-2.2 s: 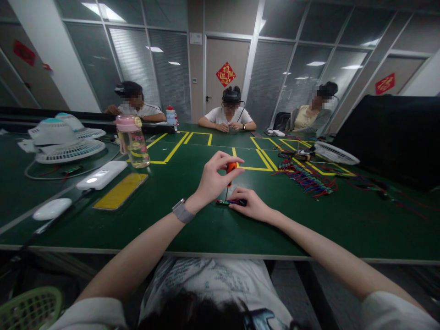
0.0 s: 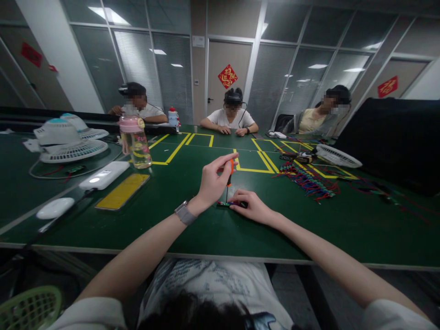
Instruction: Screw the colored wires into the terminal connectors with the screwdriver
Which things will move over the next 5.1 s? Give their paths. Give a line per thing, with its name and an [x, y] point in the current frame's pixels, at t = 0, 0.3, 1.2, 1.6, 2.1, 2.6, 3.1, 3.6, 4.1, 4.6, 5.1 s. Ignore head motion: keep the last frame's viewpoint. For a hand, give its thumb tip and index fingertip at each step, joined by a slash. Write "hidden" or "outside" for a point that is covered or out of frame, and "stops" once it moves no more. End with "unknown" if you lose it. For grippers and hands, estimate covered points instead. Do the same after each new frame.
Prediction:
left hand: [232, 162]/[240, 155] [238, 165]/[240, 164] [230, 163]/[242, 158] [234, 164]/[241, 163] stops

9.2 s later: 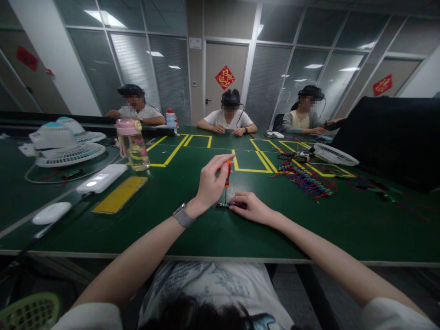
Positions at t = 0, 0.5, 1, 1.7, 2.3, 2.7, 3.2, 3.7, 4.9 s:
left hand: [229, 164]/[239, 158] [228, 164]/[239, 160] [229, 164]/[239, 158] [228, 163]/[236, 155] [228, 164]/[239, 159] [238, 170]/[239, 162] [232, 166]/[238, 158] [229, 165]/[239, 158] [228, 164]/[238, 157]

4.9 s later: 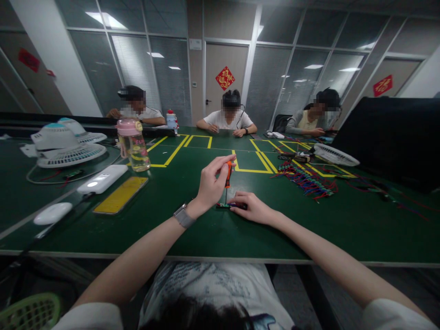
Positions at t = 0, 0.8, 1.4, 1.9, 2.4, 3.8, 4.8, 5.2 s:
left hand: [229, 164]/[238, 158] [229, 165]/[239, 158] [232, 166]/[240, 158] [230, 165]/[239, 157] [229, 165]/[240, 158] [234, 167]/[239, 164] [237, 168]/[240, 164] [232, 165]/[238, 160]

